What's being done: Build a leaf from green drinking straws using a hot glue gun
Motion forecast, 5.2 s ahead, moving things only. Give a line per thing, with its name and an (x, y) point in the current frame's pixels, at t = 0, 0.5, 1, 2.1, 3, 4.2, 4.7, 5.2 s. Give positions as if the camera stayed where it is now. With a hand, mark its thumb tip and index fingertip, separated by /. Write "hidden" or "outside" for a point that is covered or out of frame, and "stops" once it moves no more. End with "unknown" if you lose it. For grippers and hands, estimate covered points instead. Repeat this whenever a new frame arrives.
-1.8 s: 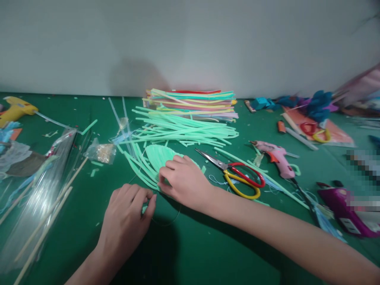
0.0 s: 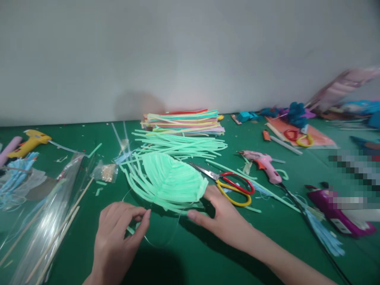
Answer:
green straw leaf on a wire stem: (169, 182) (180, 186) hidden (173, 190) (172, 191) (172, 189) (171, 187) (173, 190)
left hand: (146, 212)/(146, 216) (145, 217)/(145, 224) (148, 216)/(148, 221) (193, 257)/(195, 212) (193, 260)/(195, 217) (190, 258)/(197, 215) (185, 251)/(197, 216) (186, 250)/(196, 216)
right hand: (190, 212)/(187, 194) (171, 228)/(164, 226) unknown

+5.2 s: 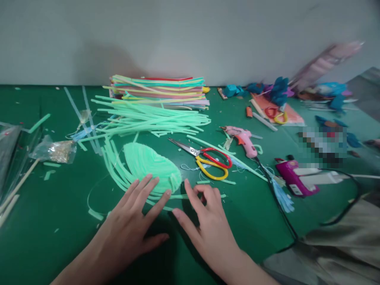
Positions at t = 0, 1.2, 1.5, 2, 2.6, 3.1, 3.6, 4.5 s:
left hand: (160, 226)/(171, 194) (164, 232)/(168, 190) (165, 230)/(167, 192) (162, 226)/(166, 193) (163, 225)/(166, 194) (164, 226)/(167, 193) (166, 198)/(165, 180) (162, 185)/(161, 190)
right hand: (179, 213)/(183, 185) (173, 195)/(170, 185) (167, 204)/(169, 186) (149, 235)/(167, 190) (168, 217)/(176, 185) (182, 201)/(178, 188) (187, 190)/(181, 184) (188, 188)/(174, 188)

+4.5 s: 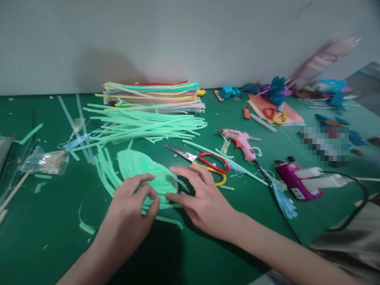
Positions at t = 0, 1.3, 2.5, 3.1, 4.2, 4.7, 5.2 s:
green straw leaf on a wire stem: (142, 172) (102, 141) (92, 177) (89, 176) (92, 175) (91, 175) (102, 176)
right hand: (183, 197)/(168, 197) (168, 147)/(162, 160) (146, 190)/(156, 188) (144, 185)/(147, 197) (140, 204)/(143, 206) (136, 211)/(144, 199) (152, 190)/(156, 205)

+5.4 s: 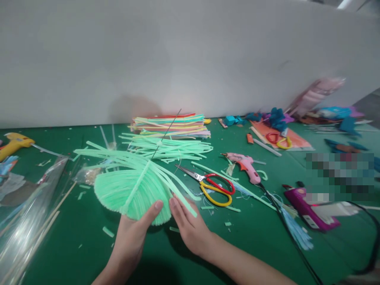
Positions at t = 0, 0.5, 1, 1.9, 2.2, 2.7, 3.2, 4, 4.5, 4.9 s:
green straw leaf on a wire stem: (134, 188) (119, 185) (129, 227) (132, 236) (129, 237) (133, 239) (134, 238) (131, 242) (136, 241) (135, 241)
scissors with red and yellow handles: (205, 181) (205, 181) (205, 181) (203, 183) (204, 182) (221, 189) (224, 197) (192, 204) (185, 196) (183, 195)
left hand: (159, 198)/(149, 182) (145, 188)/(142, 185) (125, 194)/(123, 193) (140, 218)/(149, 194) (138, 209)/(149, 190) (142, 206)/(151, 190) (142, 206)/(150, 189) (141, 214)/(151, 190) (145, 214)/(152, 195) (144, 212)/(152, 195)
right hand: (169, 201)/(164, 211) (178, 186)/(171, 189) (174, 187)/(163, 189) (211, 188)/(205, 178) (222, 195)/(209, 177) (215, 200)/(211, 187) (210, 218)/(208, 186) (196, 204)/(186, 190) (188, 198)/(181, 185) (189, 193)/(180, 185)

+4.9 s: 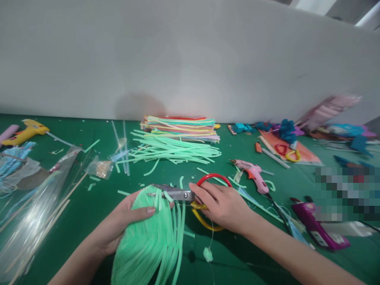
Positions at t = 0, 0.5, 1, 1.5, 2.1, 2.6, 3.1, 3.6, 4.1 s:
green straw leaf on a wire stem: (147, 237) (149, 236) (147, 238) (147, 243) (148, 249) (147, 250) (145, 251) stops
scissors with red and yellow handles: (194, 197) (191, 194) (197, 183) (204, 193) (209, 195) stops
left hand: (156, 210)/(163, 193) (160, 204)/(166, 194) (160, 204)/(166, 191) (159, 195)/(163, 204) (166, 204)/(164, 214) (165, 203)/(163, 211) (164, 203)/(163, 211) (164, 209)/(165, 203) (163, 211)/(164, 209)
right hand: (201, 196)/(192, 186) (193, 190)/(192, 187) (190, 195)/(196, 181) (207, 201)/(206, 187) (167, 215)/(171, 220) (163, 214)/(169, 219) (158, 217)/(167, 218) (161, 234)/(174, 226) (161, 234)/(173, 229)

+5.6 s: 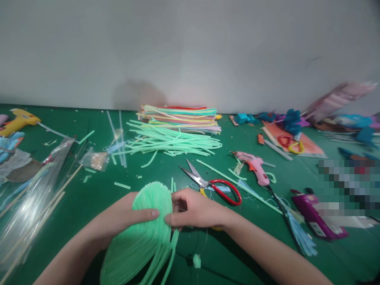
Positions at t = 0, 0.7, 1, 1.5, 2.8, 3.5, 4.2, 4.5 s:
green straw leaf on a wire stem: (140, 236) (143, 235) (145, 238) (146, 239) (143, 238) (142, 241) (140, 208) (142, 215)
left hand: (160, 213)/(167, 204) (163, 210)/(168, 199) (165, 218)/(171, 202) (163, 221)/(167, 207) (161, 218)/(169, 203) (161, 222)/(167, 208) (141, 181)/(143, 176) (147, 185)/(152, 179)
right hand: (166, 227)/(172, 221) (168, 186)/(171, 200) (164, 195)/(172, 203) (168, 199)/(170, 204) (168, 202)/(173, 203) (166, 205)/(172, 206) (179, 174)/(173, 180) (168, 206)/(172, 209)

